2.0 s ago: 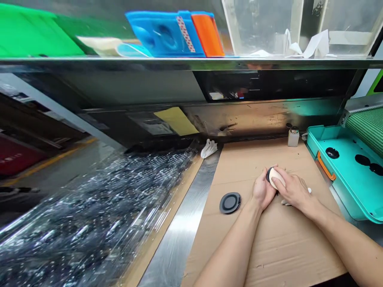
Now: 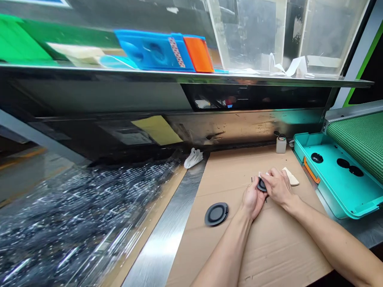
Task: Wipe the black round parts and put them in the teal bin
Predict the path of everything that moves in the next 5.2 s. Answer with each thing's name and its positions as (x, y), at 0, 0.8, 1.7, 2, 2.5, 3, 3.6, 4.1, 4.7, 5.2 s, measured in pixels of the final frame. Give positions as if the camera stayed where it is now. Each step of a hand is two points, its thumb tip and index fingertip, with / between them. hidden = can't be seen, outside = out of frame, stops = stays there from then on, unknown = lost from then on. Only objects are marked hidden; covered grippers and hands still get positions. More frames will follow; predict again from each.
black round plastic part: (262, 185) (260, 181) (258, 184) (259, 184) (255, 184) (262, 187) (268, 192) (269, 193) (265, 193) (254, 183)
white wiping cloth: (261, 176) (275, 175) (272, 161) (282, 132) (281, 141) (274, 179) (271, 183) (273, 185) (272, 187) (276, 198)
left hand: (258, 177)/(266, 174) (254, 175)/(262, 172) (249, 172)/(264, 177) (248, 171)/(260, 174) (250, 174)/(259, 174) (257, 175)/(270, 182) (265, 176)/(275, 194) (265, 178)/(274, 195) (260, 178)/(271, 188) (246, 176)/(259, 175)
right hand: (262, 181)/(259, 178) (275, 175)/(271, 174) (273, 162)/(271, 165) (285, 133)/(283, 134) (282, 136)/(281, 136) (271, 177)/(270, 183) (272, 184)/(274, 189) (271, 186)/(274, 191) (271, 185)/(274, 191) (283, 176)/(285, 170)

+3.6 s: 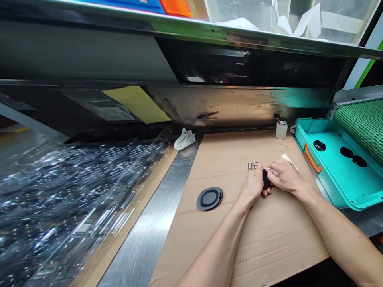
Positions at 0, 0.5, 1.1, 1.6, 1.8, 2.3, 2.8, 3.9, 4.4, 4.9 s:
black round plastic part: (266, 179) (267, 180) (262, 180) (250, 169) (258, 167) (255, 166) (255, 167) (260, 168) (257, 170) (251, 166)
cream half-round sponge: (290, 162) (290, 162) (290, 162) (285, 163) (270, 158) (263, 160) (262, 171) (269, 158) (275, 159) (289, 160)
white wiping cloth: (269, 170) (272, 172) (269, 174) (274, 186) stops
left hand: (262, 162)/(272, 181) (263, 164)/(272, 182) (257, 163)/(269, 175) (243, 160)/(257, 160) (250, 162)/(258, 158) (250, 162)/(259, 158) (252, 161)/(262, 158) (253, 163)/(260, 157) (249, 163)/(257, 157) (242, 159)/(251, 154)
right hand: (270, 171)/(272, 176) (269, 172)/(271, 178) (269, 172)/(271, 178) (282, 164)/(285, 157) (270, 167)/(269, 160) (260, 170)/(259, 162) (261, 177)/(258, 165) (265, 165)/(266, 160) (275, 160)/(276, 156) (274, 183)/(273, 181)

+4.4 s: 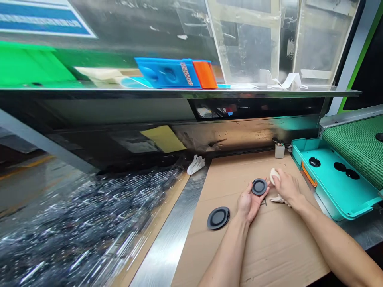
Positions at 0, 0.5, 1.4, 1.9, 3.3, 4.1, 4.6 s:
black round plastic part: (259, 187) (254, 184) (258, 185) (259, 184) (255, 182) (259, 187) (247, 194)
cream half-round sponge: (275, 176) (287, 176) (287, 176) (287, 176) (281, 178) stops
white wiping cloth: (279, 200) (277, 198) (270, 182) (270, 182) (272, 217) stops
left hand: (252, 181)/(259, 175) (246, 178)/(253, 173) (248, 180)/(257, 176) (252, 179)/(258, 175) (263, 182)/(247, 170) (259, 181)/(255, 177) (260, 198)/(252, 178)
right hand: (275, 177)/(275, 173) (275, 198)/(274, 196) (273, 182)/(273, 184) (270, 181)/(268, 182) (281, 180)/(280, 173) stops

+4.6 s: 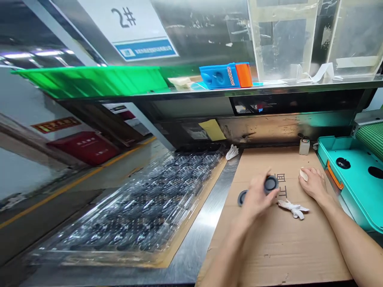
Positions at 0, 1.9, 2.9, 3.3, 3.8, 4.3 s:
black round plastic part: (271, 184) hidden (240, 200) stops
black round plastic part: hidden (372, 150) (278, 179) (274, 179) (278, 178) (279, 178)
cream half-round sponge: (303, 175) hidden (292, 172) (277, 176) (283, 175) (287, 179)
left hand: (281, 190)/(275, 170) (378, 151)/(373, 143) (275, 170)/(281, 170) (275, 171)/(284, 169) (277, 170)/(285, 171) (275, 171)/(283, 168)
right hand: (303, 177)/(302, 170) (299, 179)/(298, 174) (289, 176)/(291, 167) (279, 186)/(276, 175) (282, 183)/(280, 174) (286, 184)/(285, 174)

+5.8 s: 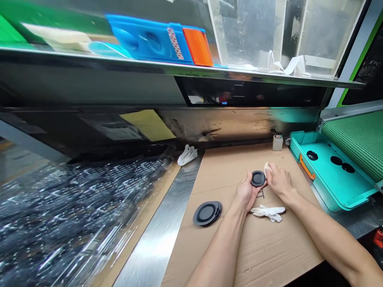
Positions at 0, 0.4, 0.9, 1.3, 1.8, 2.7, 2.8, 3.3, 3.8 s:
black round plastic part: (258, 179) (247, 178) (249, 182) (250, 181) (257, 182) (253, 181) (256, 182) (261, 187) hidden
cream half-round sponge: (267, 170) (289, 178) stops
white wiping cloth: (269, 213) (269, 213) (271, 176) (274, 173) (284, 132) (270, 159) (269, 176) (266, 179) hidden
left hand: (250, 173)/(258, 172) (240, 170)/(249, 165) (243, 173)/(256, 175) (243, 173)/(259, 176) (247, 167)/(260, 171) (246, 169)/(260, 173) (246, 169)/(261, 176) (255, 172)/(267, 188) unknown
right hand: (267, 173)/(267, 170) (260, 201)/(259, 196) (268, 176)/(267, 178) (269, 174)/(268, 176) (283, 130)/(283, 131) (265, 156)/(265, 158) (261, 172)/(261, 175) (263, 179)/(263, 183) (264, 180)/(264, 183)

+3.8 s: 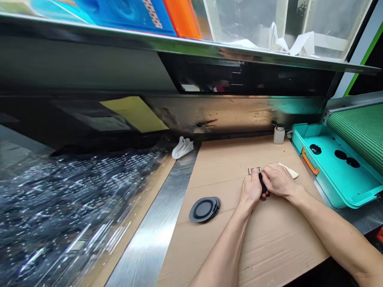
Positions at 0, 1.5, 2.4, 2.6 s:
black round plastic part: hidden (259, 180) (266, 186) (250, 178)

